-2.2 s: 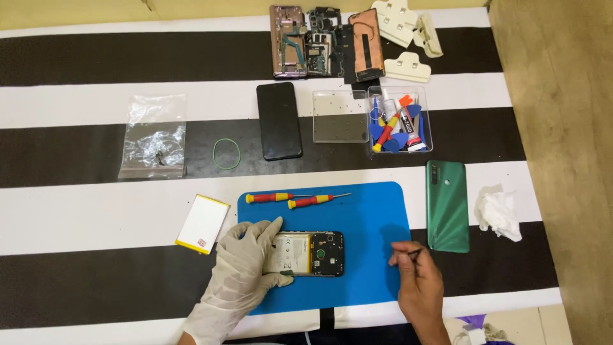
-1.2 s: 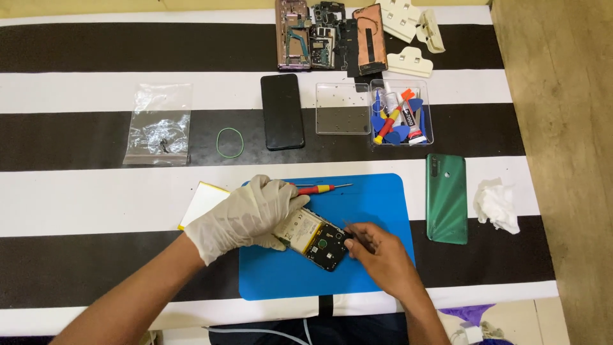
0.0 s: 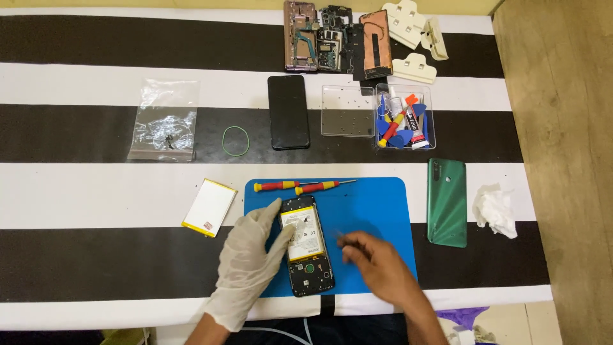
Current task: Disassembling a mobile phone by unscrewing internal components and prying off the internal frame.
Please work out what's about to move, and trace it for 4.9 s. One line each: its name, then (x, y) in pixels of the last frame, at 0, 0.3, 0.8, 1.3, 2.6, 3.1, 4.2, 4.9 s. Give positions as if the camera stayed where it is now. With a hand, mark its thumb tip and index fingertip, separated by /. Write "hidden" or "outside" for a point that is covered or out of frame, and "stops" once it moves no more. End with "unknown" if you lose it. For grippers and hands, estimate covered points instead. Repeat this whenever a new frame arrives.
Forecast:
metal tweezers: (349, 241) (365, 217) (354, 228) (357, 224) (352, 215) (351, 215) (353, 225) (353, 232)
left hand: (292, 228)/(276, 199) (295, 215)/(288, 187) (313, 203)/(309, 181) (349, 289)/(303, 234) (325, 207)/(332, 193) (324, 207)/(332, 191) (338, 223)/(331, 190) (341, 227)/(327, 196)
right hand: (347, 249)/(338, 249) (360, 224)/(353, 209) (348, 230)/(344, 214) (350, 227)/(348, 218) (365, 210)/(348, 216) (364, 211)/(347, 216) (360, 217)/(347, 224) (360, 230)/(351, 231)

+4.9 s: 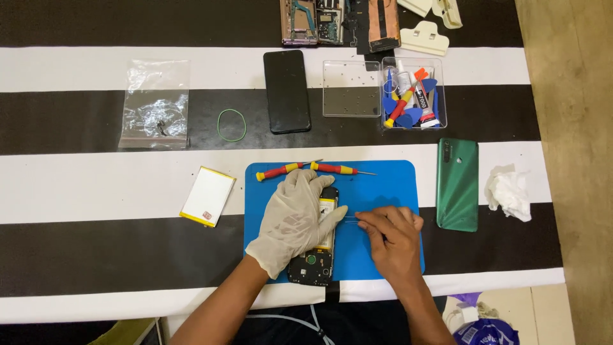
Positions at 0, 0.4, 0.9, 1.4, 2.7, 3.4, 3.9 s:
opened black phone with exposed battery: (318, 238) (314, 243) (296, 247) (298, 247) (316, 200) stops
metal tweezers: (357, 219) (362, 219) (358, 220) (357, 219) hidden hidden (375, 209)
left hand: (345, 213)/(329, 181) (338, 216)/(325, 167) (309, 185)/(310, 188) (308, 179)/(310, 186) (295, 206)/(286, 189) (291, 204)/(282, 199) (291, 204)/(282, 198)
right hand: (365, 217)/(355, 218) (368, 217)/(359, 215) (369, 215)/(358, 213) (366, 215)/(356, 213) (362, 197)/(357, 190) (347, 201)/(344, 199) (352, 201)/(339, 204)

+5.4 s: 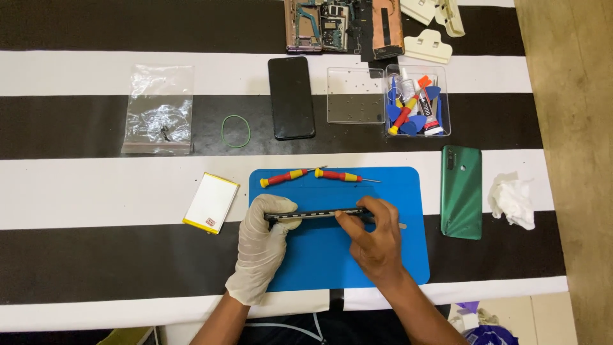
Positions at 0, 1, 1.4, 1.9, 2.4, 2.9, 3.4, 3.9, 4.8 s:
opened black phone with exposed battery: (318, 214) (314, 211) (317, 217) (319, 222) (326, 195) (325, 199) stops
left hand: (295, 213)/(286, 209) (292, 215)/(282, 203) (236, 214)/(289, 209) (312, 239)/(337, 188) (336, 217)/(311, 147) (330, 219)/(318, 152) (329, 220)/(326, 160) stops
right hand: (353, 213)/(334, 215) (345, 205)/(350, 185) (353, 194)/(351, 181) (344, 196)/(340, 174) (343, 194)/(337, 156) (344, 191)/(351, 146) stops

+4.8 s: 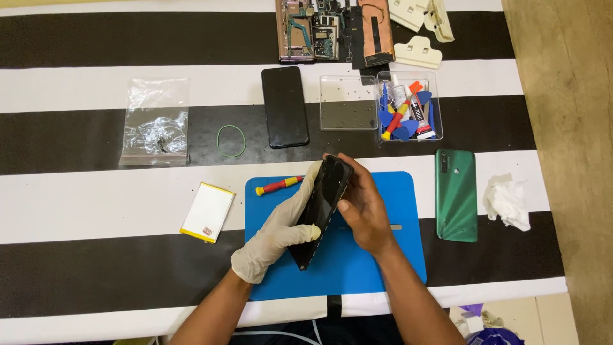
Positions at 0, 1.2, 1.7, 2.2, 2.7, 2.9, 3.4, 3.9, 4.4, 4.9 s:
opened black phone with exposed battery: (321, 211) (322, 212) (322, 213) (325, 210) (323, 196) (327, 205) (319, 212) (325, 217) (297, 219) (274, 233)
left hand: (324, 233)/(322, 171) (325, 233)/(322, 170) (325, 236)/(322, 170) (331, 238)/(316, 166) (321, 213)/(309, 165) (312, 205)/(317, 183) (313, 206)/(311, 192) (287, 199)/(290, 203) (296, 178)/(294, 165) (268, 172)/(289, 199)
right hand: (339, 201)/(340, 156) (341, 202)/(341, 158) (342, 203)/(341, 160) (344, 200)/(340, 155) (345, 185)/(342, 160) (336, 187)/(330, 164) (326, 191)/(320, 168) (324, 197)/(313, 177) (319, 213)/(314, 192) (285, 232)/(282, 220)

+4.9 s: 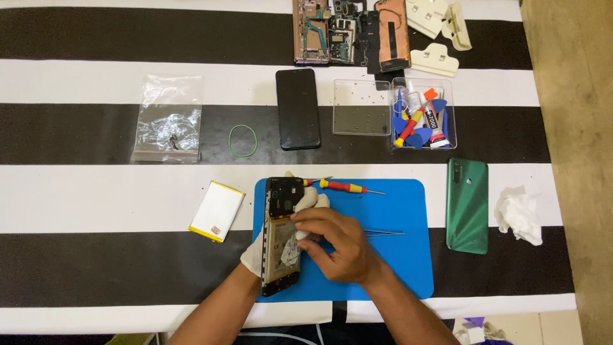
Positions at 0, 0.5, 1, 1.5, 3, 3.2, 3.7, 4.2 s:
opened black phone with exposed battery: (283, 236) (284, 238) (301, 246) (307, 248) (311, 248) (311, 249) (302, 247) (302, 247)
metal tweezers: (378, 233) (378, 233) (378, 233) (378, 233) (378, 233) (378, 233) (365, 233) (363, 212)
left hand: (280, 174)/(299, 202) (288, 179)/(305, 205) (303, 180)/(321, 202) (314, 187)/(323, 203) (309, 186)/(322, 199) (312, 185)/(324, 204) (305, 179)/(312, 218) (296, 182)/(310, 218)
right hand: (297, 236)/(294, 224) (302, 231)/(299, 225) (305, 234)/(299, 240) (313, 231)/(300, 240) (322, 238)/(306, 241) (321, 239)/(305, 242) (369, 243)/(371, 218) (372, 228)/(373, 218)

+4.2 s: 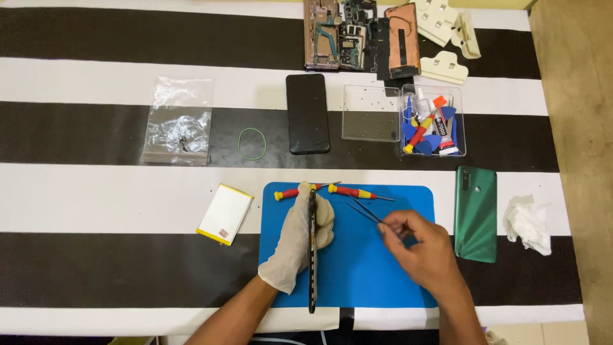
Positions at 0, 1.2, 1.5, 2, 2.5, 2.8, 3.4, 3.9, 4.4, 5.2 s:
metal tweezers: (374, 217) (361, 221) (359, 221) (360, 221) (357, 218) (357, 218) (356, 222) (356, 223) (357, 221) (358, 227)
right hand: (381, 233)/(382, 223) (332, 226)/(335, 236) (331, 226)/(332, 236) (328, 225)/(333, 234) (328, 224)/(331, 233) (325, 225)/(328, 233) (329, 227)/(332, 235) (325, 228)/(328, 235) stops

